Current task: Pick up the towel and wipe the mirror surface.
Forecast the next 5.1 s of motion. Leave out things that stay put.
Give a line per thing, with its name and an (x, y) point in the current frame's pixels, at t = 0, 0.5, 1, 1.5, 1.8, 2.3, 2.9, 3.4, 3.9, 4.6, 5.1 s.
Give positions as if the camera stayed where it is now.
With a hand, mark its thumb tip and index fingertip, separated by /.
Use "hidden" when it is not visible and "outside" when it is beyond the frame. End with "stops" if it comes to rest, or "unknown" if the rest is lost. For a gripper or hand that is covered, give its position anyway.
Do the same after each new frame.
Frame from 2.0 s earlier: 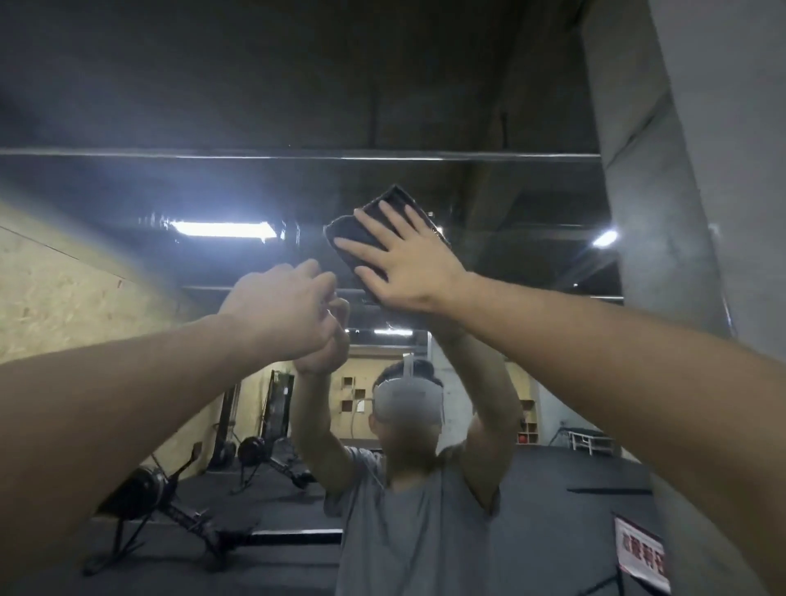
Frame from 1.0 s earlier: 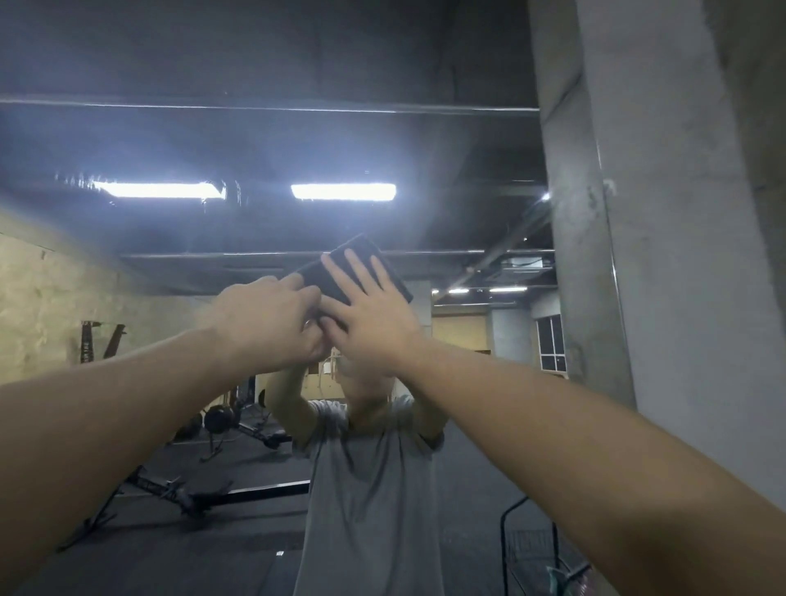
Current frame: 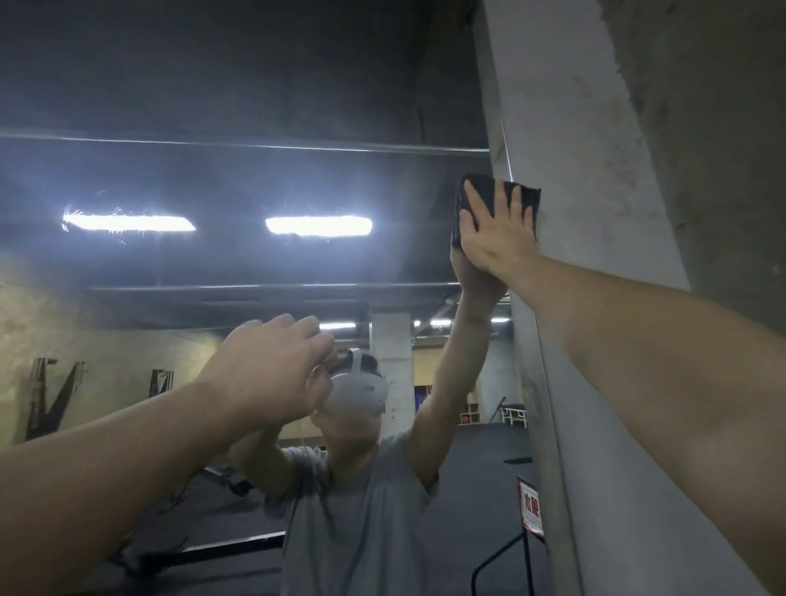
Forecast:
dark folded towel: (497, 215) (503, 321) (302, 254) (310, 249) (256, 219) (166, 321) (133, 401) (491, 347) (345, 381) (515, 396) (159, 399)
left hand: (339, 361)/(334, 352) (338, 381)/(330, 374) (123, 397)/(130, 386) (95, 397)/(106, 386) (40, 399)/(46, 391) (26, 412)/(24, 413) outside/(11, 451) (184, 443)/(174, 442) (299, 429)/(267, 434) (297, 465)/(276, 455) outside
right hand: (467, 215)/(471, 182) (469, 324)/(476, 284) (260, 252)/(270, 211) (271, 251)/(280, 211) (215, 214)/(224, 178) (129, 340)/(124, 304) (81, 442)/(82, 388) (457, 347)/(478, 315) (314, 423)/(299, 379) (474, 400)/(488, 357) (107, 436)/(112, 381)

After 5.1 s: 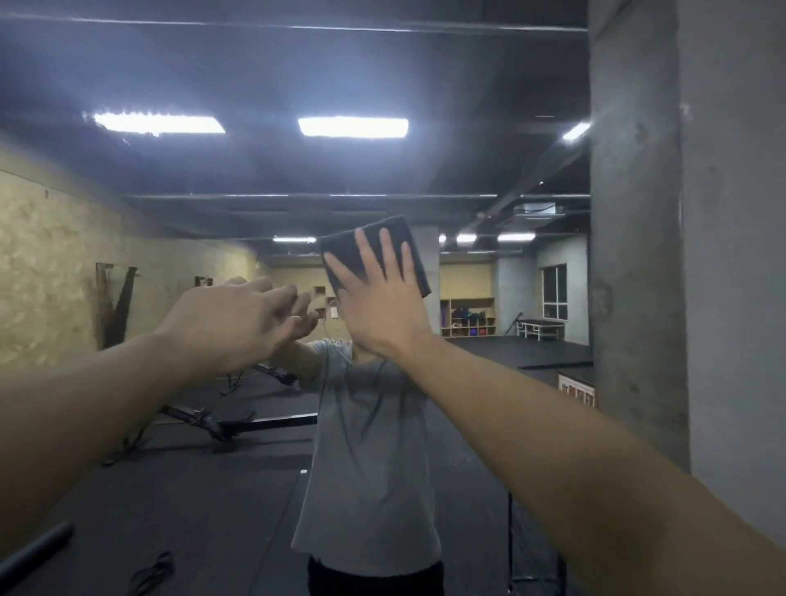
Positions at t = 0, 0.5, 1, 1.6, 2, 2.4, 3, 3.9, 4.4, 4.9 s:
dark folded towel: (373, 264) (520, 265) (484, 253) (382, 153) (299, 220) (357, 323) (360, 304) (473, 318) (662, 284) (581, 248)
left hand: (311, 316)/(295, 307) (363, 322)/(337, 322) (374, 327)/(353, 320) (245, 304)/(230, 306) (240, 318)/(228, 316) (271, 355)/(259, 348) (291, 367)/(279, 353) (410, 347)/(402, 323) (468, 346)/(459, 325) (477, 335)/(471, 310)
right hand: (343, 290)/(335, 249) (490, 272)/(495, 234) (448, 260)/(460, 218) (348, 166)/(346, 121) (264, 241)/(250, 204) (339, 361)/(314, 329) (336, 340)/(318, 304) (443, 349)/(429, 310) (633, 286)/(656, 257) (552, 265)/(550, 225)

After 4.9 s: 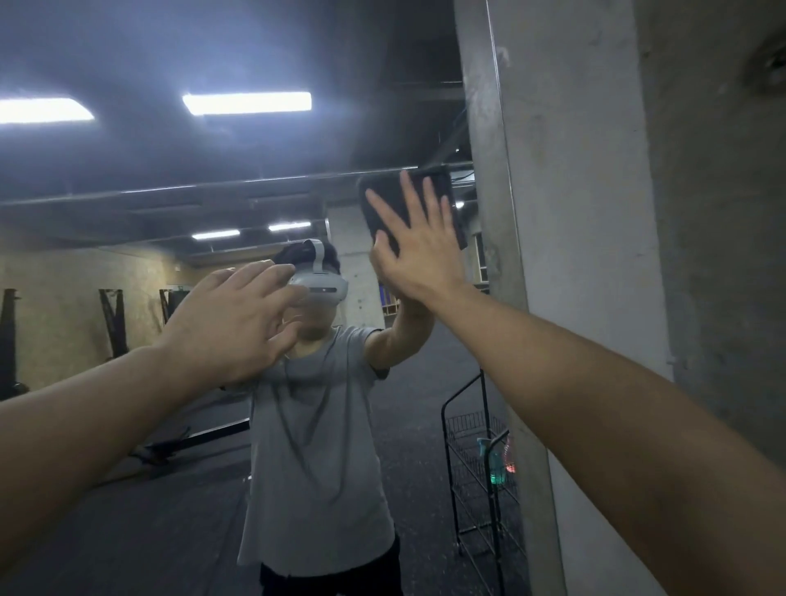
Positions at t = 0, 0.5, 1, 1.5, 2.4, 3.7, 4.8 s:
dark folded towel: (410, 213) (487, 286) (303, 343) (512, 298) (229, 370) (69, 188) (29, 320)
left hand: (295, 325)/(296, 296) (292, 351)/(296, 325) (230, 375)/(241, 340) (313, 378)/(317, 346) outside outside outside
right hand: (382, 235)/(375, 190) (453, 287)/(472, 253) (280, 381)/(259, 344) (487, 301)/(504, 270) (193, 388)/(195, 337) (15, 215)/(3, 159) (11, 374)/outside

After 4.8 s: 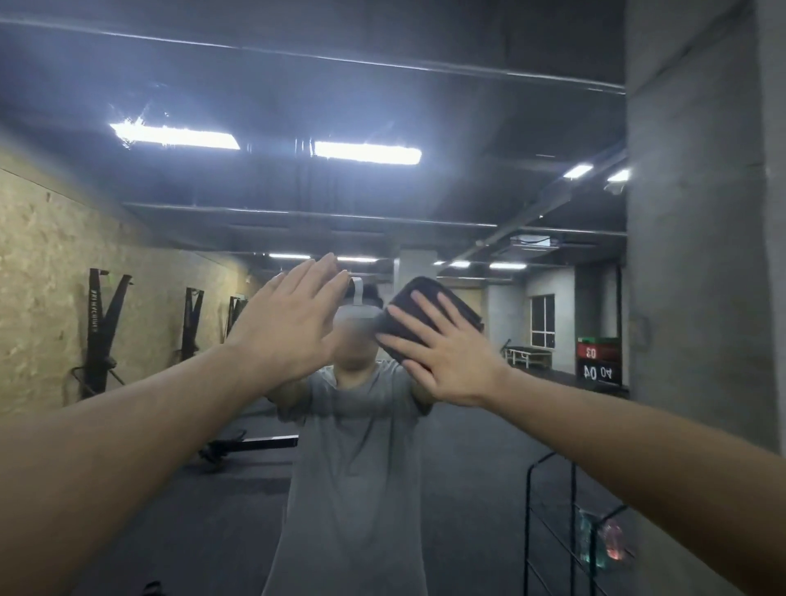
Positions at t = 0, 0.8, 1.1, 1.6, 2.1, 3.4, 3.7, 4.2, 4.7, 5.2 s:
dark folded towel: (427, 323) (463, 356) (571, 343) (701, 342) (760, 354) (527, 381) (406, 420) (493, 361) (434, 460) (559, 451)
left hand: (351, 319)/(344, 269) (416, 408)/(411, 345) (491, 417)/(474, 360) (601, 436)/(573, 386) (662, 435)/(629, 387) (414, 452)/(410, 390) (352, 459)/(349, 397) (349, 481)/(347, 418) (358, 512)/(361, 443) (415, 521)/(412, 454)
right hand: (406, 360)/(383, 329) (435, 391)/(420, 357) (544, 356)/(541, 320) (664, 336)/(679, 306) (729, 350)/(743, 327) (491, 394)/(500, 354) (388, 461)/(366, 423) (462, 379)/(457, 340) (418, 496)/(395, 465) (519, 448)/(537, 413)

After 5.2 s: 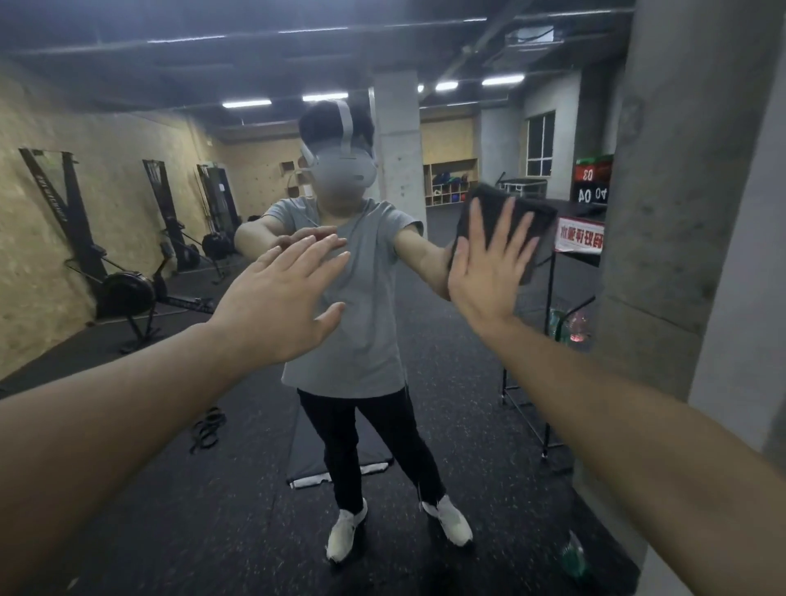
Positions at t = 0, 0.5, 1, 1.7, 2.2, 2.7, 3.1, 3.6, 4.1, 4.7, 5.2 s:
dark folded towel: (504, 234) (462, 255) (559, 247) (712, 230) (706, 224) (512, 282) (442, 248) (397, 315) (478, 275) (519, 320) (495, 342)
left hand: (345, 302)/(347, 251) (359, 320)/(358, 274) (477, 298)/(471, 257) (564, 281)/(552, 246) (539, 286)/(532, 249) (393, 328)/(393, 284) (321, 305)/(326, 253) (327, 316)/(324, 254) (340, 325)/(319, 260) (355, 401)/(359, 341) (366, 430)/(380, 375)
right hand: (464, 237)/(484, 199) (435, 278)/(427, 244) (524, 250)/(536, 215) (694, 225)/(721, 208) (679, 220)/(700, 200) (478, 289)/(487, 255) (420, 277)/(410, 242) (389, 349)/(362, 330) (442, 287)/(452, 248) (491, 323)/(511, 295) (464, 346)/(482, 316)

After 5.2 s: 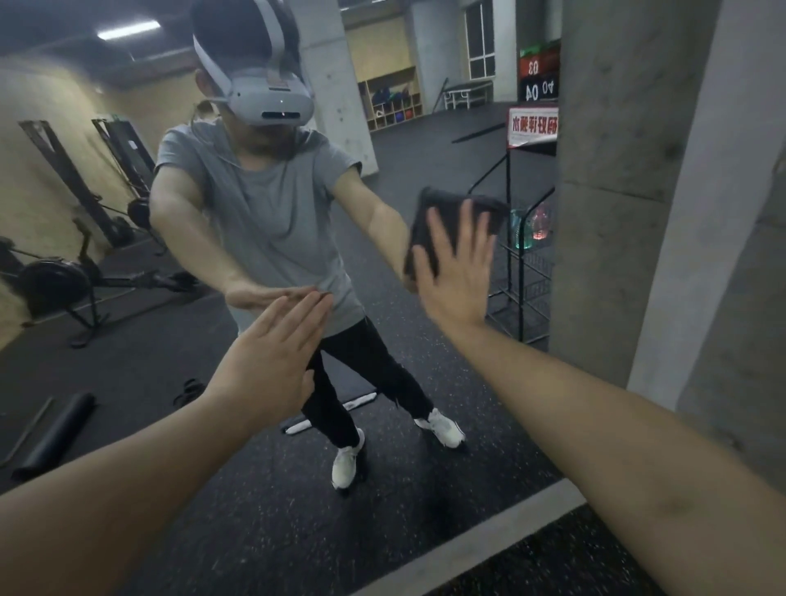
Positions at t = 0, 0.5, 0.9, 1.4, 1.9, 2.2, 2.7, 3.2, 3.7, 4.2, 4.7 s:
dark folded towel: (454, 234) (415, 250) (588, 181) (590, 176) (657, 193) (540, 246) (400, 246) (418, 349) (383, 375) (440, 339) (495, 310)
left hand: (323, 360)/(325, 296) (363, 368)/(376, 309) (398, 365)/(403, 334) (484, 336)/(480, 309) (522, 336)/(520, 306) (480, 367)/(472, 336) (350, 441)/(346, 391) (373, 436)/(334, 387) (392, 450)/(349, 406) (409, 439)/(363, 404) (421, 417)/(370, 389)
right hand: (420, 245)/(435, 205) (384, 274)/(383, 238) (568, 175)/(597, 157) (562, 195)/(567, 157) (640, 194)/(660, 178) (507, 266)/(512, 231) (390, 276)/(366, 253) (432, 369)/(401, 373) (401, 400)/(364, 406) (446, 364)/(416, 359) (492, 336)/(472, 324)

